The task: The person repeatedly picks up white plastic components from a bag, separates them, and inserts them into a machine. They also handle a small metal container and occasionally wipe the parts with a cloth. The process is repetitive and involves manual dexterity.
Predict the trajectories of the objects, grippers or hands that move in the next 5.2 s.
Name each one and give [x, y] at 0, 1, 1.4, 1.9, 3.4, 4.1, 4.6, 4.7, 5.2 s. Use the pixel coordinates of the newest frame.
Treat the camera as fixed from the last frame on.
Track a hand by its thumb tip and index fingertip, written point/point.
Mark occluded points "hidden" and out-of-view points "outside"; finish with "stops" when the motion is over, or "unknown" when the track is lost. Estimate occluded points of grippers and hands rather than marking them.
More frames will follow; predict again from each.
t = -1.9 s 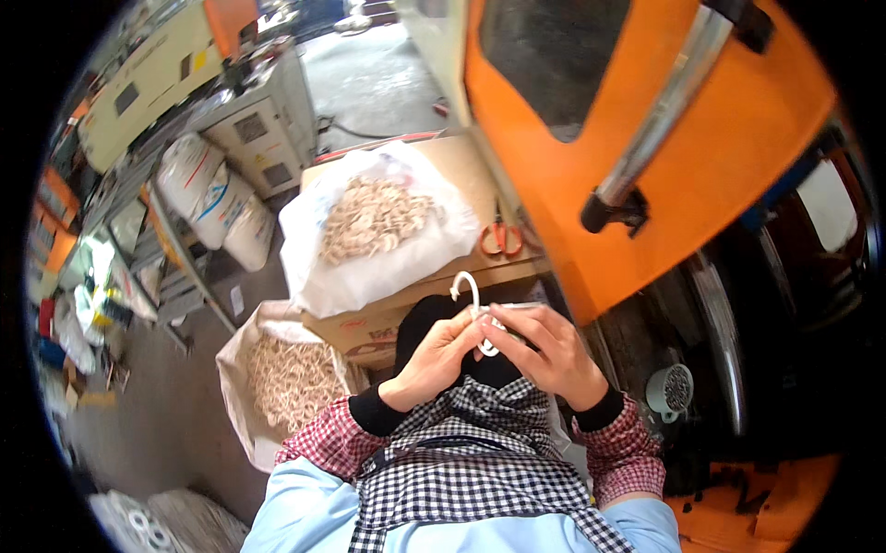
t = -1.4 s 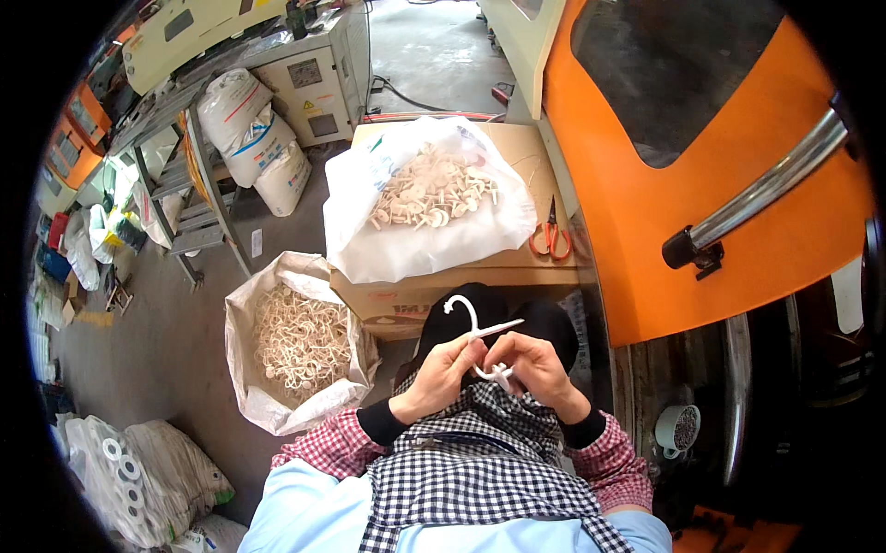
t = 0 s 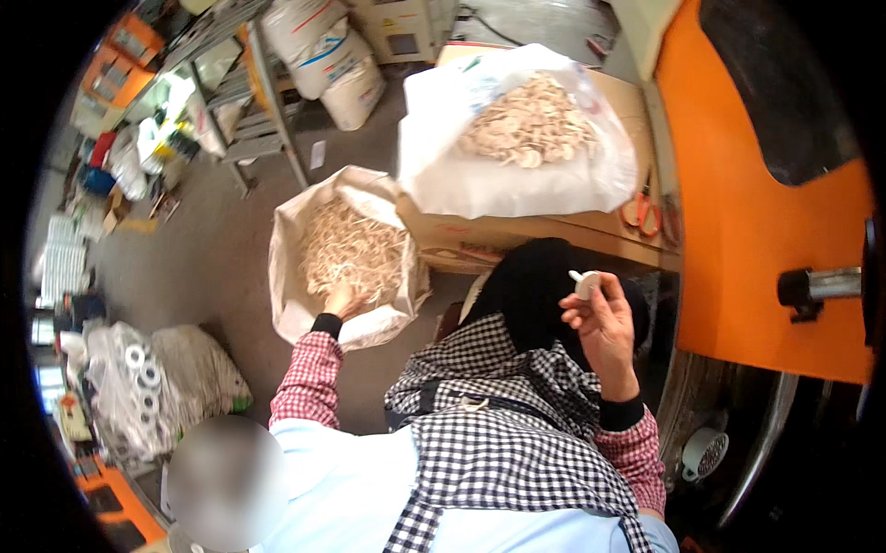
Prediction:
white plastic disc with stem: [587, 283] [554, 286] [541, 305] hidden hidden hidden hidden hidden hidden
left hand: [368, 294]/[353, 303] [476, 275]/[481, 257] [546, 316]/[555, 305] [499, 106]/[493, 115] [535, 264]/[545, 230] [557, 259]/[561, 243] [557, 261]/[561, 252] [557, 262]/[561, 254] [566, 257]/[570, 249]
right hand: [599, 287]/[585, 278] [565, 291]/[548, 274] [551, 311]/[543, 299] [616, 340]/[613, 330] [584, 361]/[594, 362] [591, 346]/[601, 346] [596, 345]/[605, 342] [596, 343]/[605, 341] [603, 340]/[611, 336]

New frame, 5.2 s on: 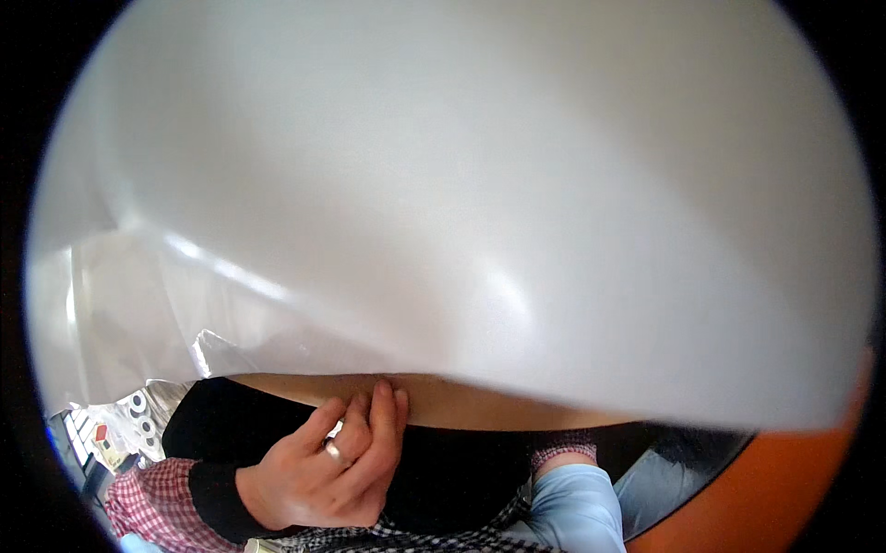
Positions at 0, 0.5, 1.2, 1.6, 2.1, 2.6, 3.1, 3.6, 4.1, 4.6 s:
white plastic runner with four discs: hidden hidden [540, 536] outside outside [461, 551] outside outside stops
left hand: [378, 444]/[399, 417] [539, 331]/[536, 301] [538, 549]/[525, 527] outside outside/[456, 548] outside/[456, 543] outside/[465, 550] outside stops
right hand: [572, 312]/[585, 307] [614, 309]/[629, 298] [552, 548]/[562, 547] outside [520, 545]/[525, 532] [506, 526]/[516, 518] [510, 529]/[520, 524] [535, 548]/[534, 542] outside outside

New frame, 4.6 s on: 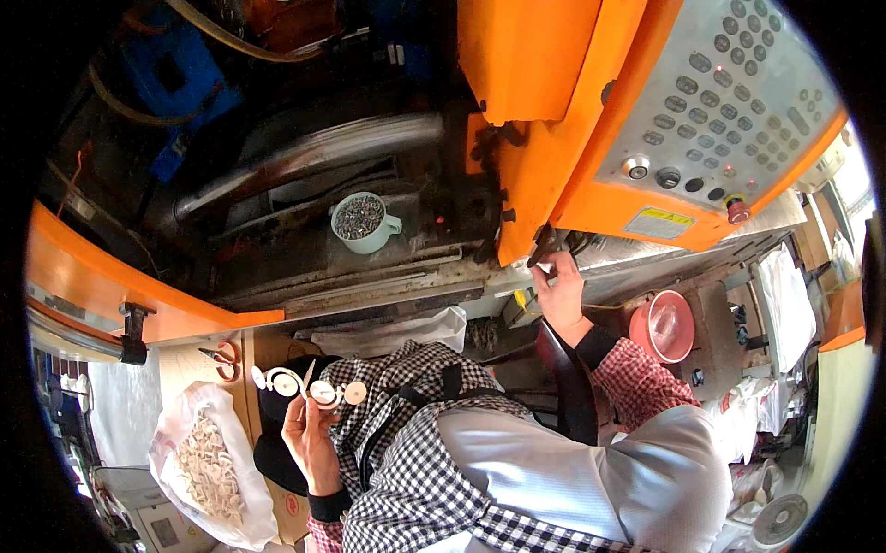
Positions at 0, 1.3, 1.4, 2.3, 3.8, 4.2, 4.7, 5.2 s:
white plastic runner with four discs: [305, 388] [249, 459] [244, 454] [237, 432] [252, 434] stops
crumpled white cloth: hidden [279, 436] [274, 434] [244, 414] [271, 433] [242, 398] [251, 404] [233, 405]
left hand: [308, 400]/[314, 392] [254, 462]/[252, 454] [255, 454]/[251, 449] [262, 454]/[265, 449] [267, 458]/[270, 451] [266, 462]/[269, 455] [278, 452]/[279, 446] [281, 464]/[282, 459]
right hand: [537, 271]/[545, 261] [280, 440]/[274, 432] [276, 438]/[269, 429] [240, 410]/[234, 406] [266, 435]/[256, 428] [244, 398]/[232, 391] [255, 416]/[243, 409] [230, 408]/[226, 407]

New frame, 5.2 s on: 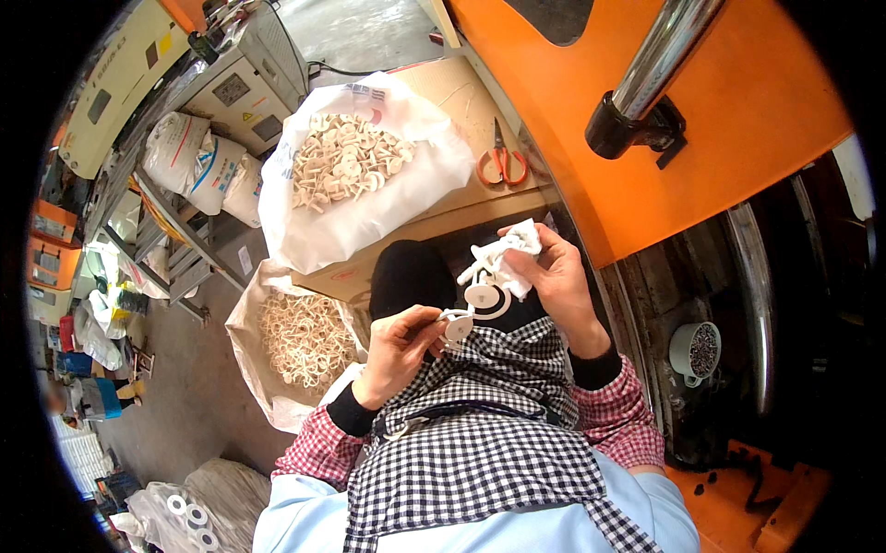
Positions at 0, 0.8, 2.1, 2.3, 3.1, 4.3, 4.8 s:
white plastic runner with four discs: [478, 292] [429, 290] [587, 368] [592, 360] [495, 318] [400, 285] [463, 149]
crumpled white cloth: [512, 254] [527, 274] hidden hidden hidden hidden hidden
left hand: [443, 325]/[447, 319] [397, 316]/[403, 297] [475, 295]/[483, 291] [488, 305]/[495, 301] [465, 317]/[473, 313] [432, 308]/[439, 304] [466, 165]/[465, 173]
right hand: [509, 252]/[502, 238] [527, 264]/[519, 272] [649, 480]/[656, 477] [635, 469]/[646, 472] [509, 392]/[545, 335] [443, 324]/[446, 281] [523, 307]/[524, 303]

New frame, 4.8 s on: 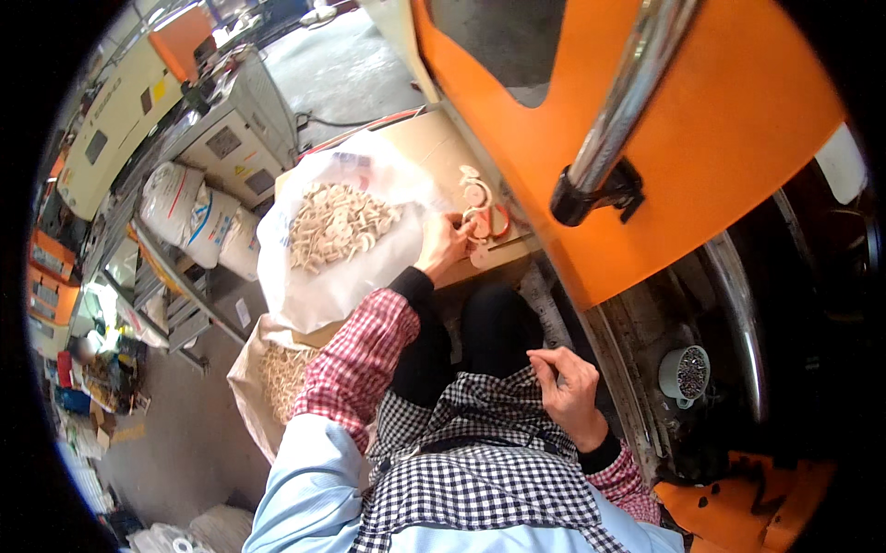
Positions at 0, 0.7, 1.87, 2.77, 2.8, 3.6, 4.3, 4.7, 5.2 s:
white plastic runner with four discs: [476, 212] [524, 227] stops
left hand: [475, 222]/[473, 229] [484, 264]/[478, 262] [668, 321]/[667, 350] [675, 347]/[676, 359] [675, 347]/[676, 357] [668, 329]/[671, 336] [643, 338]/[645, 342] [640, 336]/[643, 339] [660, 286]/[661, 309]
right hand: [536, 359]/[536, 355] [675, 381]/[686, 367] [675, 379]/[682, 369] [680, 374]/[685, 366] [678, 375]/[683, 365] [756, 263]/[757, 258] [780, 161]/[788, 162] [777, 157]/[786, 163] [769, 177]/[770, 168]

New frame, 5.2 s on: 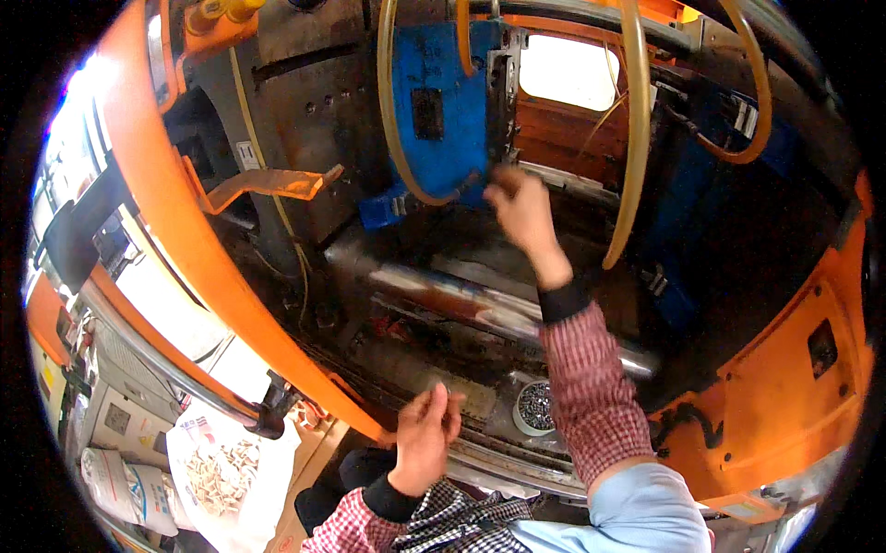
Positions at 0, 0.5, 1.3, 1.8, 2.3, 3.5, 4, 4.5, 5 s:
left hand: [440, 386]/[461, 398] [442, 350]/[466, 359] [455, 401]/[473, 394] [454, 410]/[467, 399] [435, 381]/[455, 376] [439, 401]/[463, 397] [446, 408]/[463, 416] [421, 400]/[447, 403] [415, 392]/[437, 381]
right hand: [495, 190]/[494, 179] [459, 358]/[459, 348] [523, 124]/[526, 126] [527, 138]/[528, 131] [455, 392]/[454, 374] [525, 99]/[528, 99] [519, 115]/[526, 98] [445, 421]/[442, 402] [451, 363]/[451, 351]

